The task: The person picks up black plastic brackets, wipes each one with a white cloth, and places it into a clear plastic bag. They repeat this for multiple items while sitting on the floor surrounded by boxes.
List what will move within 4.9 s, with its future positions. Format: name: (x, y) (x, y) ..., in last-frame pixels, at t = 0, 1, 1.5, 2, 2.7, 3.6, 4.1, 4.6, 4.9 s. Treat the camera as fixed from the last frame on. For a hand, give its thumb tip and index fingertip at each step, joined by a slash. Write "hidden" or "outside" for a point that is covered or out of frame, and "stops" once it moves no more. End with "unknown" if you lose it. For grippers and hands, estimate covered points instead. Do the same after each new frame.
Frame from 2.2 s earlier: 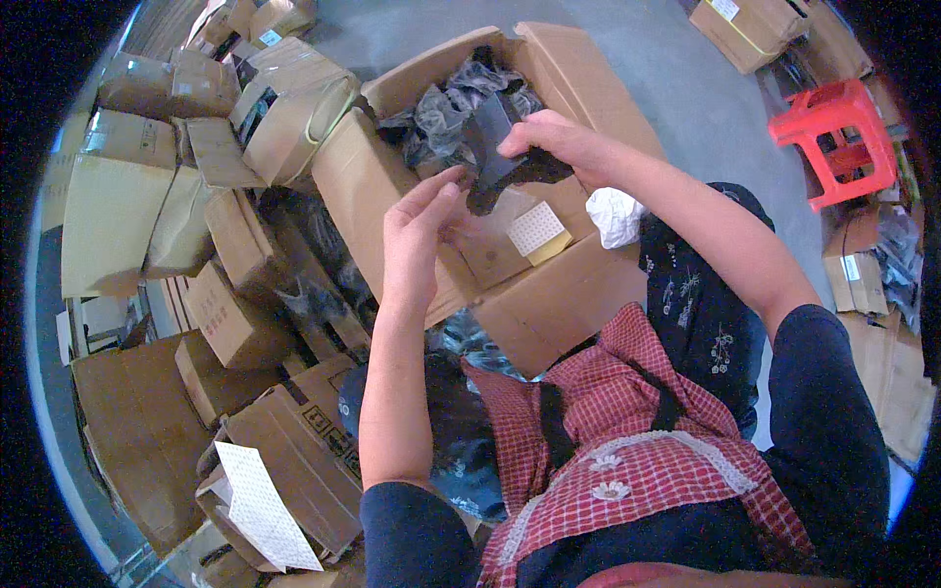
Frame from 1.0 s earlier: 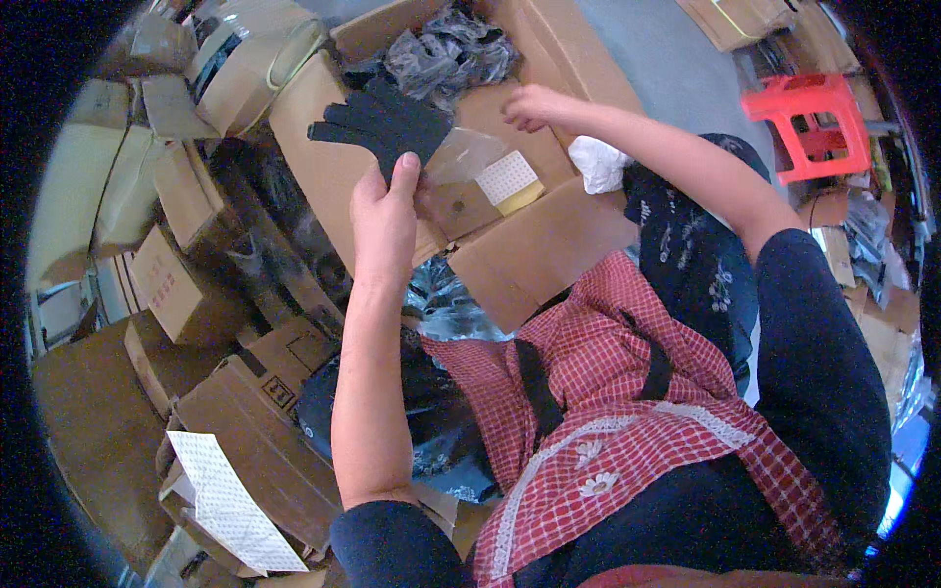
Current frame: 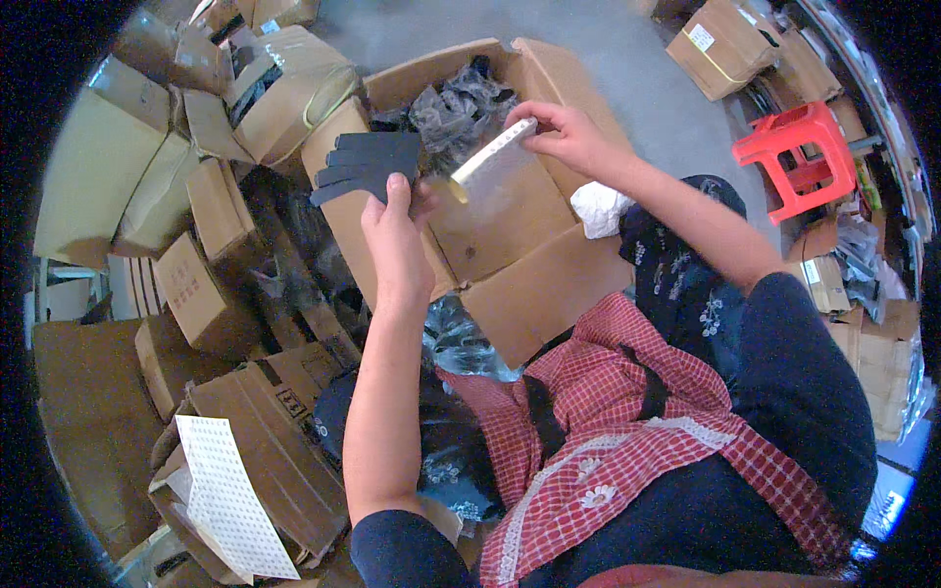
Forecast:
stack of black plastic brackets: (370, 165) (502, 160) (402, 126) (375, 107) (391, 108) (463, 120) (461, 126) (467, 133) (476, 135)
sticker sheet with yellow backing: (490, 154) (511, 219) (533, 190) (511, 202) (510, 201) (518, 253) (512, 257) (503, 263) (507, 268)
left hand: (395, 174)/(408, 171) (478, 169)/(503, 173) (428, 143)/(435, 151) (423, 118)/(414, 133) (431, 125)/(425, 138) (490, 158)/(487, 170) (481, 155)/(478, 173) (481, 165)/(478, 177) (495, 171)/(488, 185)
right hand: (525, 147)/(509, 130) (517, 196)/(496, 161) (515, 185)/(511, 162) (492, 184)/(480, 176) (494, 172)/(494, 157) (512, 137)/(516, 129) (513, 135)/(513, 133) (512, 129)/(520, 119) (512, 137)/(505, 124)

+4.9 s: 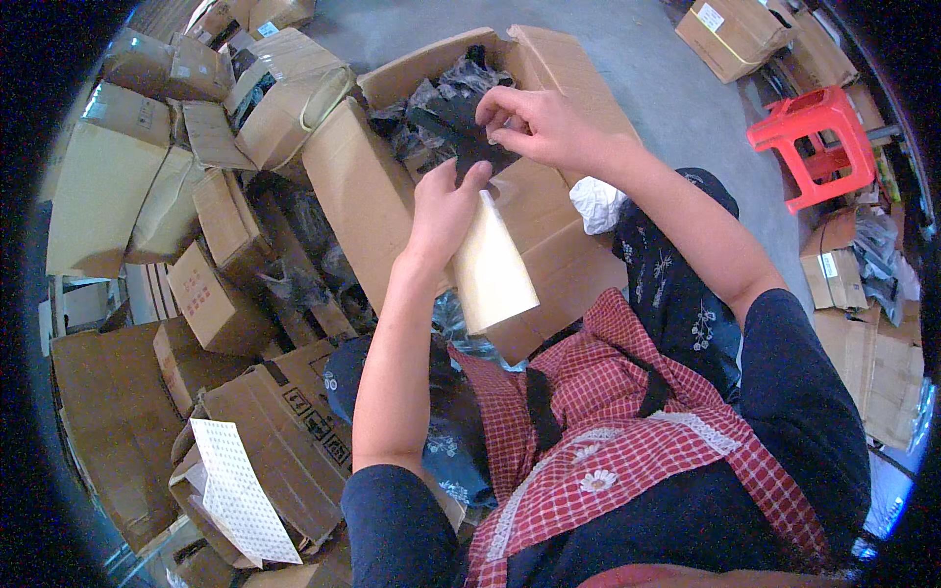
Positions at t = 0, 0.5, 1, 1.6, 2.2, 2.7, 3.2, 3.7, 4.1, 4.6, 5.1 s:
stack of black plastic brackets: (463, 132) (460, 132) (471, 146) (484, 156) (503, 168) (398, 123) (384, 121) (495, 158) (506, 174) (496, 187) (485, 163)
sticker sheet with yellow backing: (493, 268) (495, 267) (497, 274) (500, 276) (499, 289) (497, 225) (491, 218) (503, 265) (503, 278) (498, 284) (511, 275)
left hand: (484, 168)/(479, 181) (492, 164)/(486, 167) (495, 174)/(492, 178) (511, 181)/(507, 187) (514, 197)/(509, 198) (433, 143)/(433, 142) (427, 141)/(422, 141) (502, 185)/(498, 194) (513, 196)/(506, 203) (514, 202)/(502, 206) (500, 195)/(494, 201)
right hand: (496, 132)/(489, 120) (495, 138)/(489, 123) (496, 135)/(489, 111) (497, 145)/(469, 123) (500, 133)/(493, 96) (485, 168)/(487, 155) (480, 192)/(479, 176) (496, 144)/(493, 132) (500, 157)/(495, 148) (496, 164)/(495, 149) (504, 137)/(525, 106)

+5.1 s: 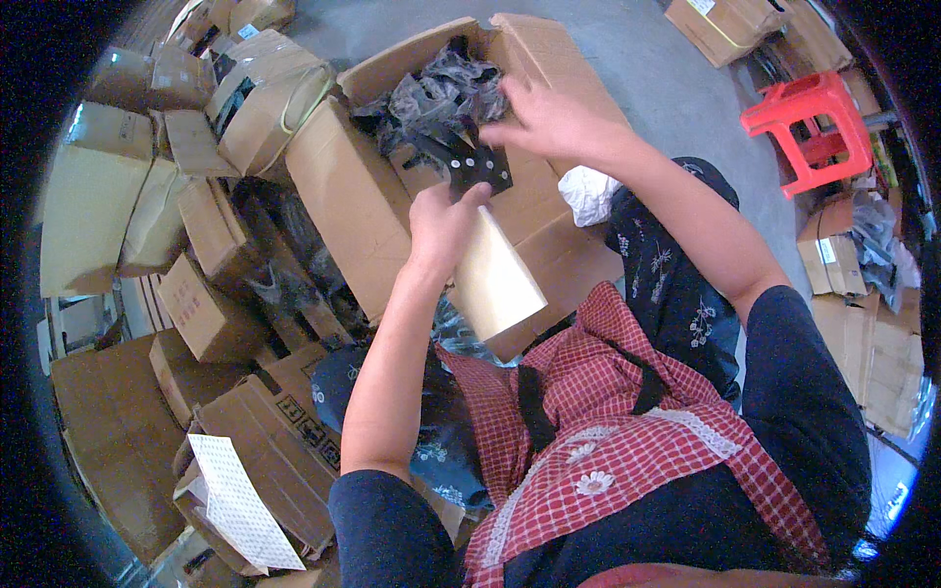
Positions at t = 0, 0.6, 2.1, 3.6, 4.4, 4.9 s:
stack of black plastic brackets: (466, 159) (473, 152) (464, 165) (447, 146) (430, 133) (496, 200)
sticker sheet with yellow backing: (496, 276) (504, 276) (463, 253) stops
left hand: (482, 192)/(478, 198) (487, 184)/(484, 189) (420, 141)/(460, 137) (406, 140)/(437, 124) (390, 146)/(417, 142) (471, 160)/(506, 179)
right hand: (483, 131)/(504, 96) (463, 125)/(479, 117) (485, 155)/(450, 106) (488, 126)/(471, 134) (490, 87)/(487, 96) (506, 145)/(499, 148)

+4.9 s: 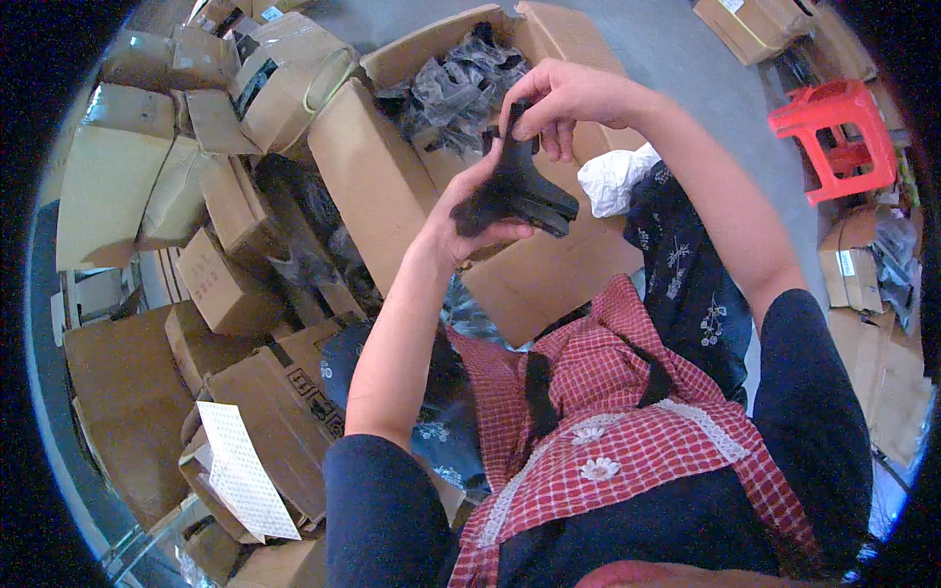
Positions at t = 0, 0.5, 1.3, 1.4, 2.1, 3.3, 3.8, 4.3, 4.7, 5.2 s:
stack of black plastic brackets: (512, 184) (509, 178) (412, 132) (411, 130) (459, 145) (457, 148) (444, 131) (475, 164) (492, 141) (586, 31)
left hand: (488, 143)/(524, 163) (474, 138)/(525, 153) (374, 135)/(398, 115) (375, 133)/(401, 114) (415, 132)/(448, 124) (459, 154)/(472, 131) (413, 136)/(438, 100) (430, 149)/(441, 137) (444, 187)/(454, 192) (447, 249)/(452, 246)
right hand: (523, 129)/(516, 132) (519, 122)/(490, 111) (485, 101)/(472, 104) (489, 99)/(475, 99) (505, 128)/(483, 116) (504, 136)/(491, 124) (486, 140)/(466, 136) (484, 171)/(485, 196) (506, 143)/(482, 173) (569, 11)/(548, 25)

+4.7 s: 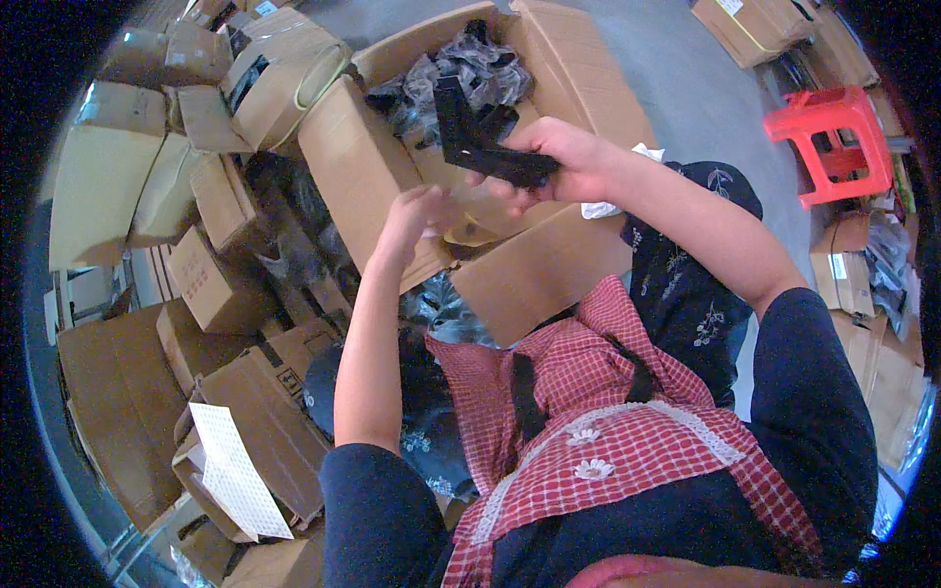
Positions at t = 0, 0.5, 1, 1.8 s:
stack of black plastic brackets: (482, 143) (579, 33) (537, 4) (530, 35)
clear plastic bag: (473, 191) (473, 191) (477, 180) (432, 174)
left hand: (434, 187)/(444, 191) (437, 248)/(443, 245) (472, 171)/(461, 165) (385, 198)/(396, 185)
right hand: (496, 144)/(472, 174) (563, 11)/(541, 26) (553, 19)/(535, 41) (524, 51)/(521, 67)

